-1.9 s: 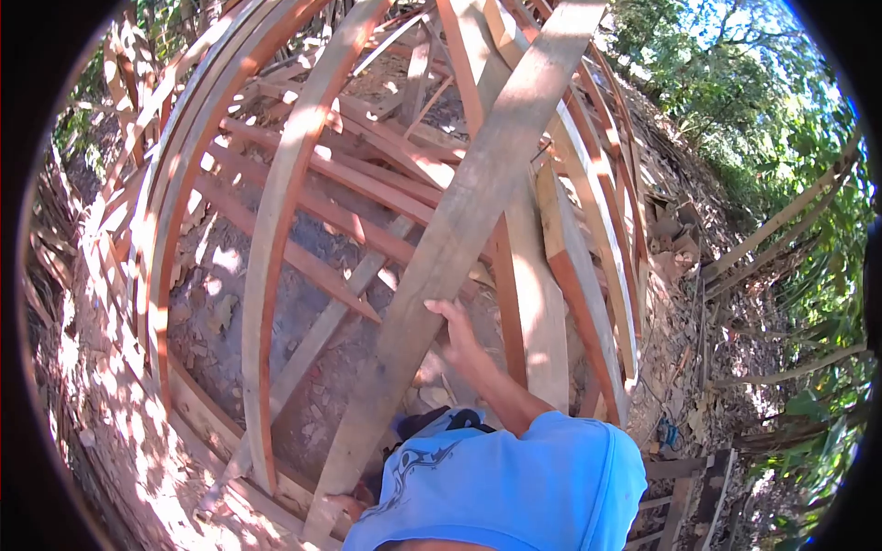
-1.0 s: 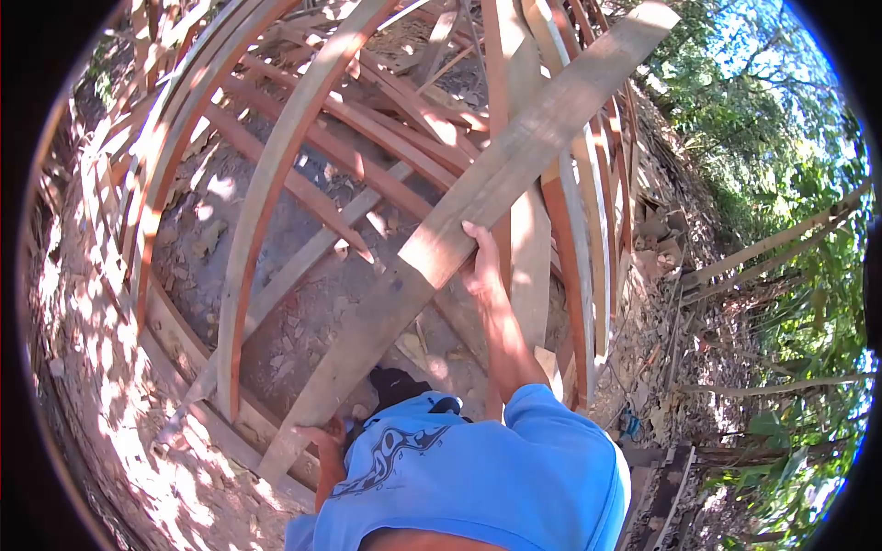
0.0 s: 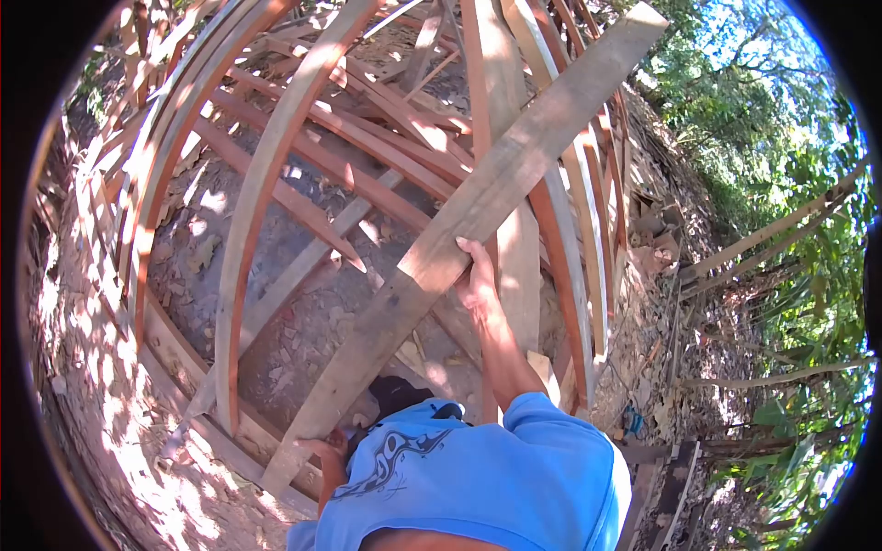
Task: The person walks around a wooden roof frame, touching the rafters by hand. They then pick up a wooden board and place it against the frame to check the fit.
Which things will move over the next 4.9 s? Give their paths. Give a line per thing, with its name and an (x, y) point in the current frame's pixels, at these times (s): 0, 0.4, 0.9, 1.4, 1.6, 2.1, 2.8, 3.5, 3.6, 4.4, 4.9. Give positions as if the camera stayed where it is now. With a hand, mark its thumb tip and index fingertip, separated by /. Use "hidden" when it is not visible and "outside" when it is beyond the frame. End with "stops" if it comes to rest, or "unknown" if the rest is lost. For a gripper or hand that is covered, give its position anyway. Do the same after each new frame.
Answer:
long curved wooden board: (444, 248) (446, 247) (446, 247) (449, 245) (448, 245) (391, 309) (279, 479) stops
left hand: (295, 444)/(328, 430) (295, 443)/(328, 427) (295, 443)/(329, 429) (296, 441)/(330, 429) (296, 442)/(330, 429) (297, 441)/(329, 440) (315, 527)/(332, 526) outside outside outside outside
right hand: (464, 242)/(456, 230) (464, 242)/(457, 231) (465, 241)/(457, 231) (466, 241)/(454, 232) (468, 240)/(455, 231) (446, 274)/(440, 268) (285, 428)/(294, 428) (229, 415)/(238, 416) (221, 427)/(231, 427) outside outside

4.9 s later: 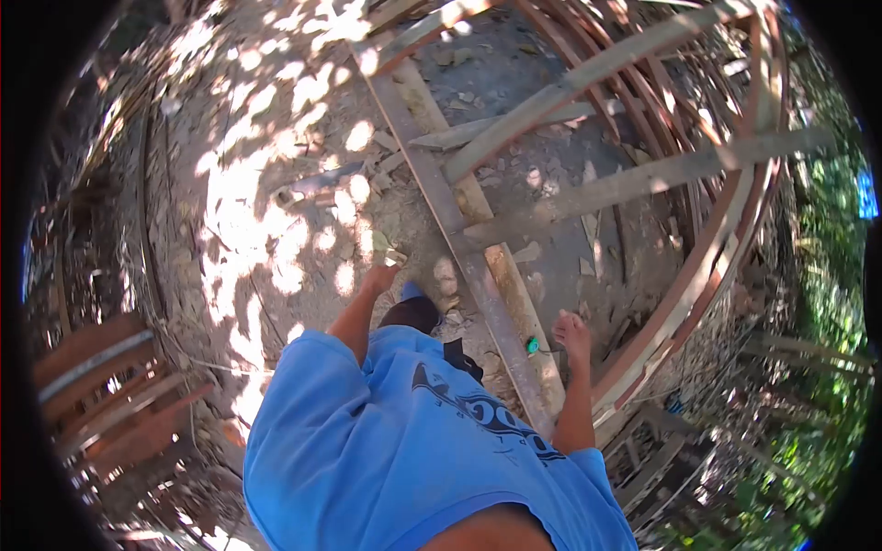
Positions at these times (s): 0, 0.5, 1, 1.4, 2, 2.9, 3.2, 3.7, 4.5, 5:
left hand: (401, 269)/(394, 274) (379, 331)/(378, 324) (352, 330)/(342, 338) (288, 310)/(290, 313) (307, 309)/(309, 310) (296, 319)/(294, 320) (293, 317)/(294, 318) (297, 322)/(297, 321) (287, 318)/(288, 320) (286, 318)/(290, 314)
right hand: (563, 315)/(560, 322) (463, 454)/(456, 458) (409, 430)/(409, 436) (375, 405)/(368, 412) (426, 451)/(443, 453) (428, 470)/(454, 476) (439, 479)/(462, 488) (442, 488)/(466, 499) (404, 424)/(436, 421) (384, 381)/(421, 373)

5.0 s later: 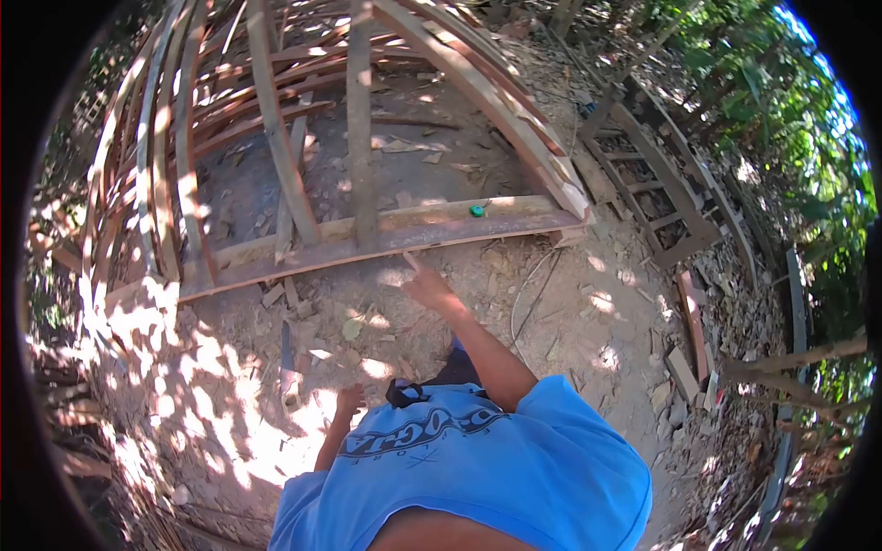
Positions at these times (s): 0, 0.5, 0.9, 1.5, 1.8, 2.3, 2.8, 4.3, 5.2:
left hand: (364, 391)/(364, 389) (360, 378)/(364, 384) (376, 363)/(379, 370) (352, 392)/(361, 398) (363, 388)/(367, 393) (361, 396)/(366, 398) (369, 396)/(366, 388) (364, 392)/(363, 387) (360, 396)/(357, 388)
right hand: (411, 285)/(414, 255) (560, 219)/(585, 203) (511, 150)/(543, 114) (437, 387)/(440, 382) (438, 346)/(444, 345) (426, 371)/(432, 372) (427, 361)/(434, 362) stops

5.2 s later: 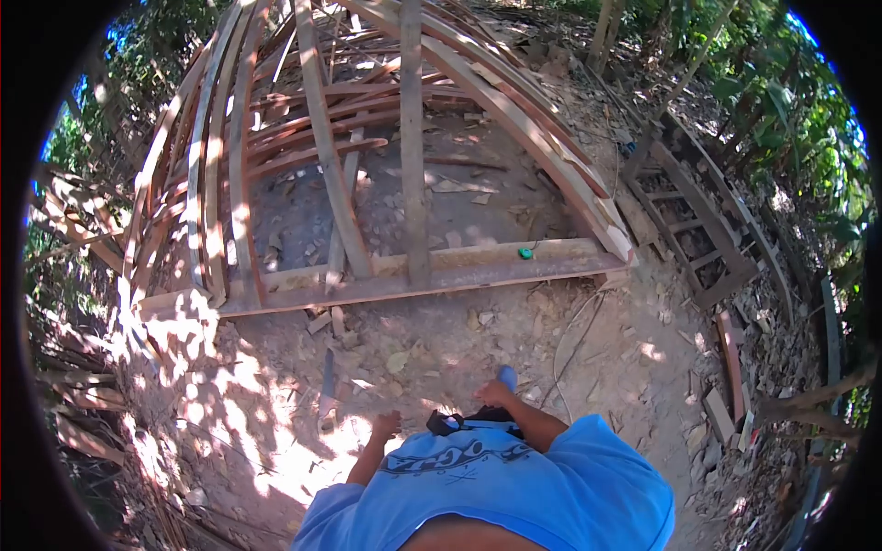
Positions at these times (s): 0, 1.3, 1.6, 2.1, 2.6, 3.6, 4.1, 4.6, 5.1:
left hand: (404, 426)/(402, 419) (384, 400)/(383, 394) (366, 356)/(367, 362) (349, 354)/(348, 356) (297, 309)/(295, 310) (345, 269)/(347, 279) (350, 260)/(354, 267) (350, 270)/(356, 271) (359, 277)/(363, 276)
right hand: (473, 397)/(481, 399) (448, 345)/(455, 349) (441, 300)/(441, 299) (406, 278)/(418, 279) (374, 302)/(385, 300) (393, 241)/(401, 245) (361, 242)/(367, 253) stops

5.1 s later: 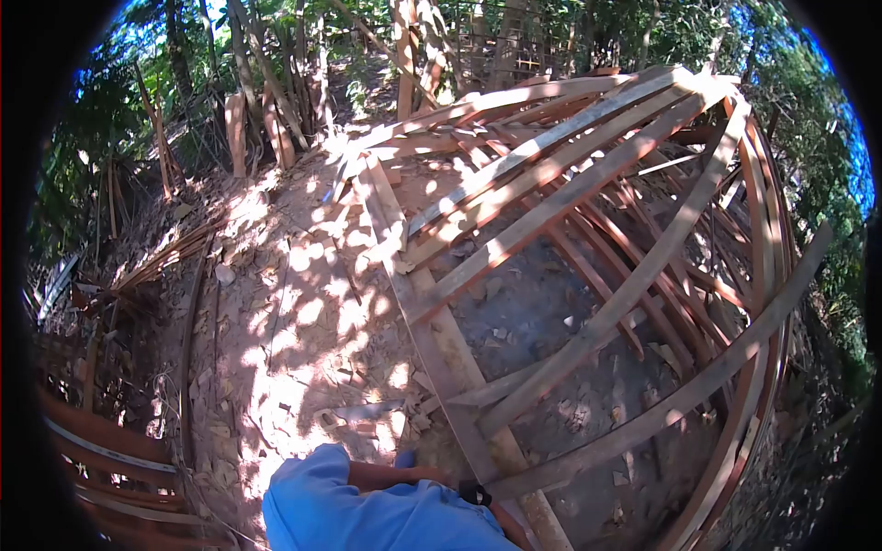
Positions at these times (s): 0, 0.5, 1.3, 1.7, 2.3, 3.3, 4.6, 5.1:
left hand: (448, 493)/(455, 490) (451, 500)/(449, 493) (450, 494)/(452, 490) (451, 459)/(441, 461) (461, 459)/(447, 456) (445, 471)/(453, 464) (455, 462)/(440, 464) (431, 458)/(441, 455)
right hand: (474, 499)/(471, 500) (480, 506)/(475, 508) (479, 505)/(475, 509) (504, 483)/(504, 491) (507, 492)/(509, 498) (509, 506)/(510, 512) (511, 508)/(509, 519) (529, 519)/(525, 527)

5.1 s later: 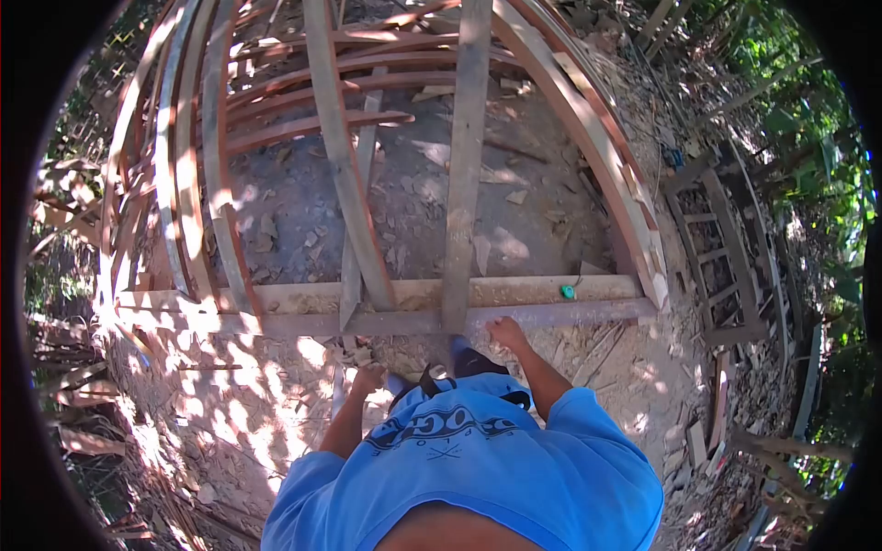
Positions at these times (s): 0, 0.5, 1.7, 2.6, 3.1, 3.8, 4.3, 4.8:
long curved wooden board: (467, 131) (467, 131) (467, 131) (471, 8) outside (386, 6) (396, 38) (412, 127)
left hand: (381, 382)/(383, 369) (434, 361)/(433, 365) (367, 240)/(365, 248) (488, 143)/(443, 137) (451, 137)/(406, 134) (440, 138)/(393, 140) (444, 192)/(412, 192) (475, 380)/(467, 376)
right hand: (484, 323)/(493, 329) (547, 333)/(556, 338) (510, 97)/(507, 108) (476, 21)/(471, 21) (414, 18)/(409, 21) (396, 26)/(394, 31) (443, 97)/(454, 91) (567, 273)/(571, 274)

